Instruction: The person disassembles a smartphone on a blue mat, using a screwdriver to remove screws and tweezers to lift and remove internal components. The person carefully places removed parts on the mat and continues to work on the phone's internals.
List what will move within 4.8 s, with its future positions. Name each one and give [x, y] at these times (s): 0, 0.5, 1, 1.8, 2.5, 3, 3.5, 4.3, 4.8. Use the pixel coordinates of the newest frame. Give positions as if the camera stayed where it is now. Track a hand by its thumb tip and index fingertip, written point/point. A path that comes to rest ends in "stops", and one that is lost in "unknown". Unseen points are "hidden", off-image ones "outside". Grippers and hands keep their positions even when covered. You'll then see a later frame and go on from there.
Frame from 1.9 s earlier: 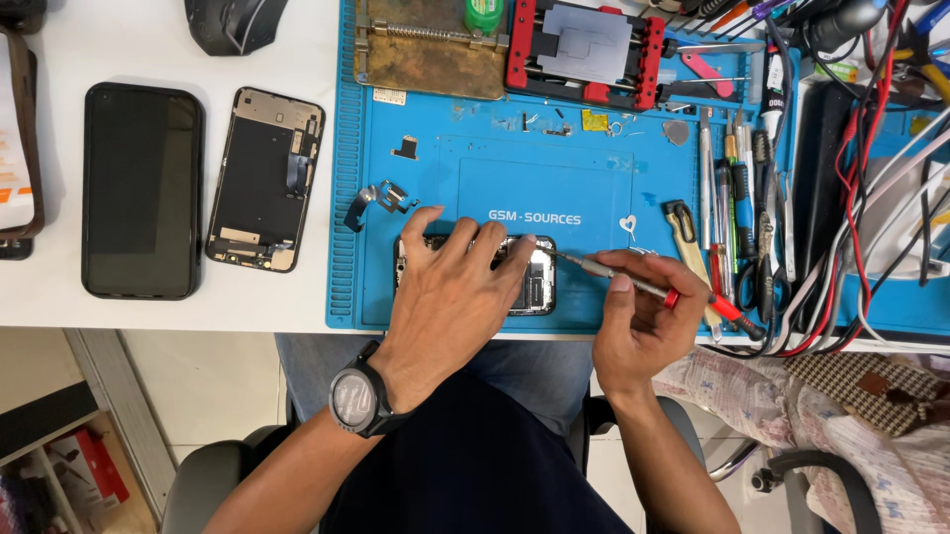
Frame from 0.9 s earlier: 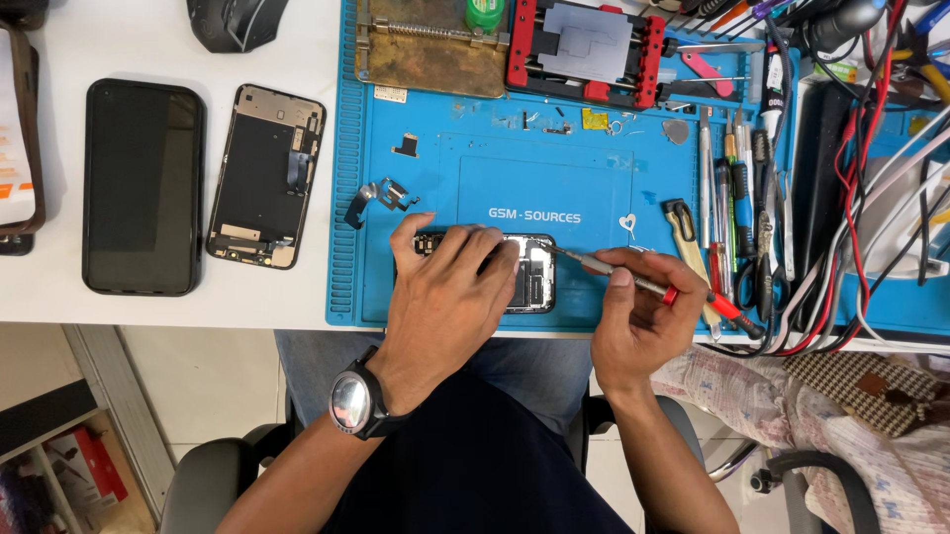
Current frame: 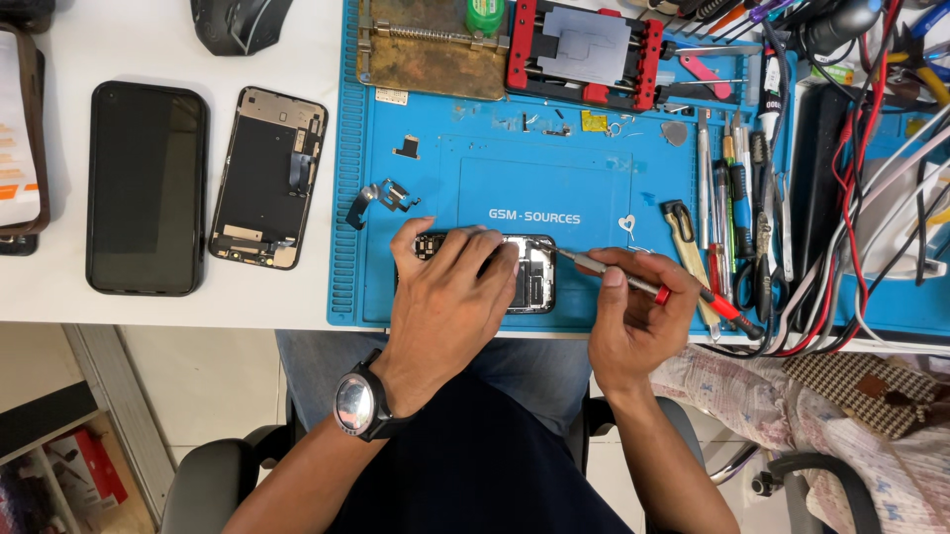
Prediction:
left hand: [513, 260]/[512, 251] [515, 261]/[512, 251] [514, 262]/[513, 253] [516, 257]/[518, 243] [517, 260]/[522, 250] [514, 259]/[518, 251] [519, 254]/[519, 248] [509, 242]/[516, 239] [510, 240]/[514, 239]

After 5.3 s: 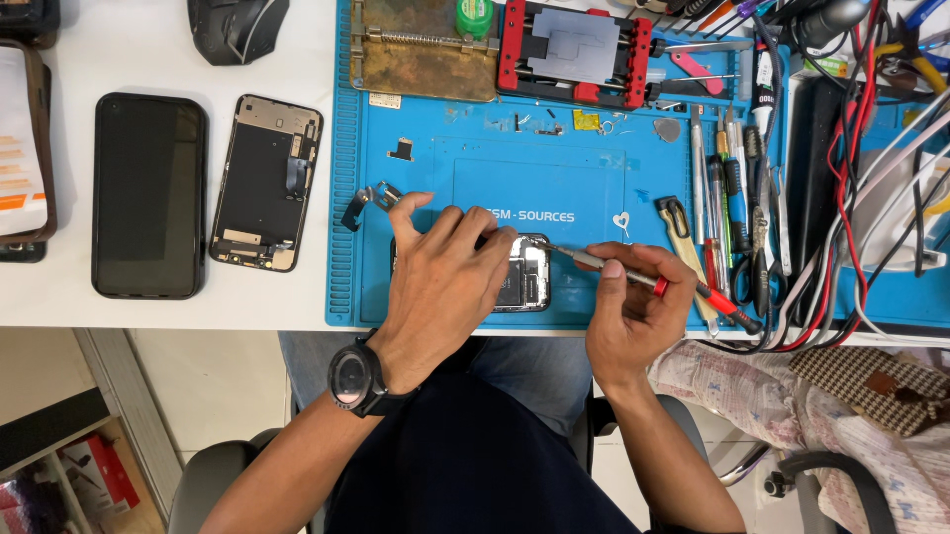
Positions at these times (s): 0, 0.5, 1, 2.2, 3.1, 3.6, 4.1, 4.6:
right hand: [617, 263]/[641, 252] [610, 261]/[633, 245] [616, 260]/[639, 247] [617, 258]/[639, 242] [616, 256]/[635, 242] [622, 257]/[644, 244] [615, 242]/[632, 221] [614, 242]/[632, 221]

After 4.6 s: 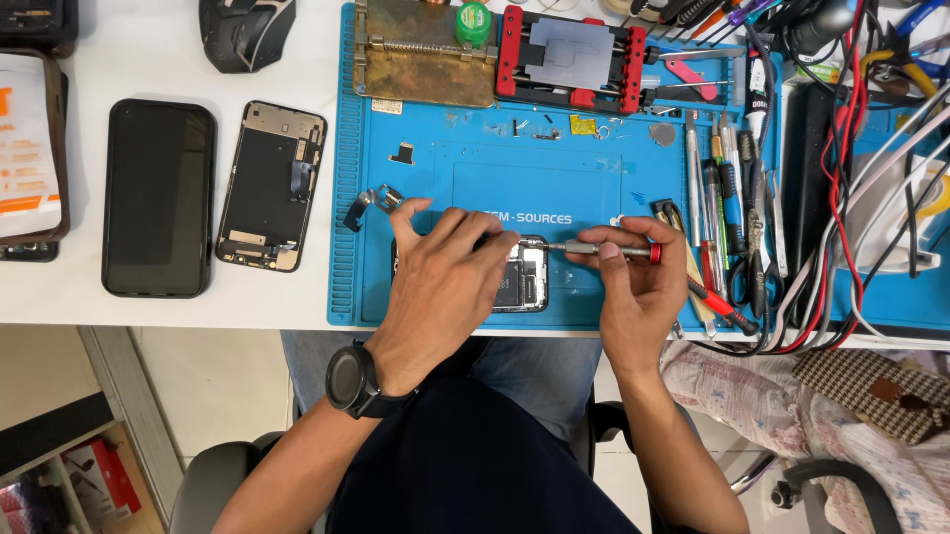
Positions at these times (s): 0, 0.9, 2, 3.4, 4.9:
right hand: [610, 242]/[627, 222] [611, 243]/[628, 223] [617, 242]/[636, 224] [613, 246]/[629, 226] [631, 249]/[650, 234]

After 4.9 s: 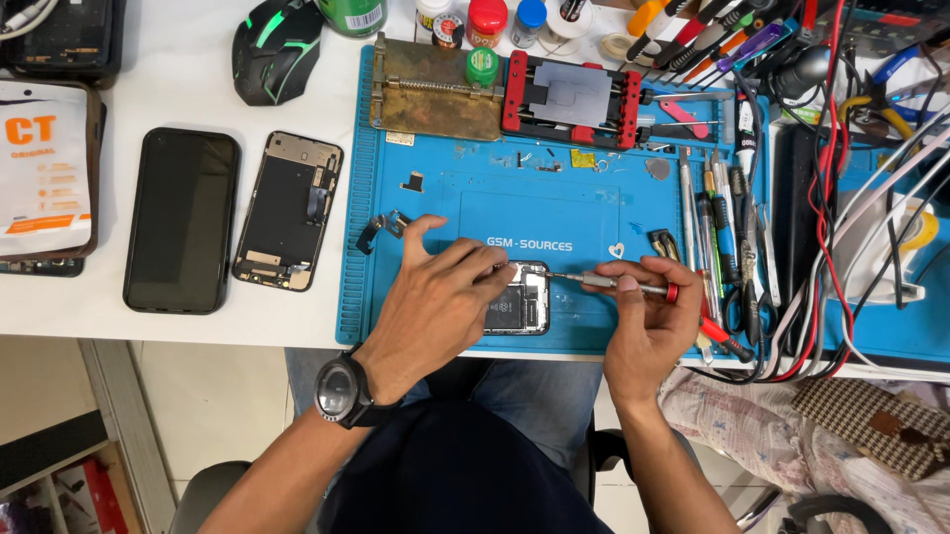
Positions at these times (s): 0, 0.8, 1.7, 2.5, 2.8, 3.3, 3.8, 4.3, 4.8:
left hand: [489, 280]/[510, 279] [508, 288]/[527, 279] [505, 288]/[526, 280] [505, 288]/[521, 282] [504, 291]/[517, 280] [503, 292]/[519, 280] [502, 287]/[516, 276] [500, 288]/[515, 277] [503, 279]/[519, 266]
right hand: [630, 276]/[647, 261] [619, 273]/[637, 257] [613, 274]/[630, 258] [614, 274]/[630, 259] [616, 274]/[633, 259] [612, 274]/[631, 259] [606, 279]/[625, 267] stops

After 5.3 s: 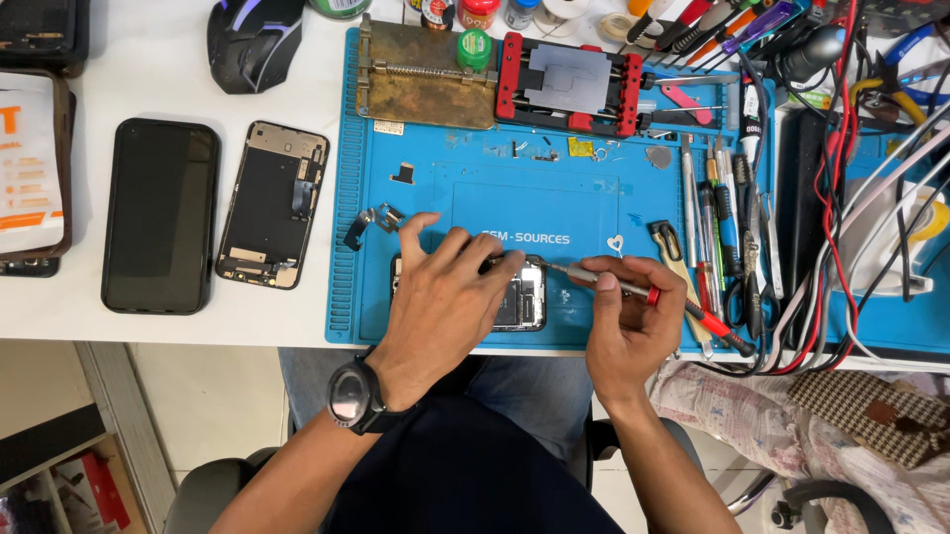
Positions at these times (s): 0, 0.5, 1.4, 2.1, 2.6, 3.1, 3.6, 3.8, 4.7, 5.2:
silver precision screwdriver with red cap: [598, 279] [593, 281] [610, 334] [553, 330] [553, 330] [553, 330] [553, 330] [553, 330] hidden hidden
black curved-tip tweezers: hidden hidden [644, 290] [684, 300] [569, 265] stops
left hand: [502, 274]/[517, 263] [500, 270]/[514, 261] [499, 283]/[509, 270] [490, 279]/[500, 263] [489, 278]/[501, 263] [487, 276]/[500, 262] [487, 276]/[500, 262] [488, 275]/[501, 262] [501, 257]/[505, 257] [503, 253]/[495, 266]
right hand: [611, 275]/[631, 262] [606, 276]/[627, 263] [614, 323]/[624, 322] [660, 283]/[672, 281] [576, 257]/[544, 260] [564, 257]/[537, 263] [568, 256]/[541, 254] [575, 252]/[555, 246] [556, 265]/[549, 256] [557, 264]/[546, 254]

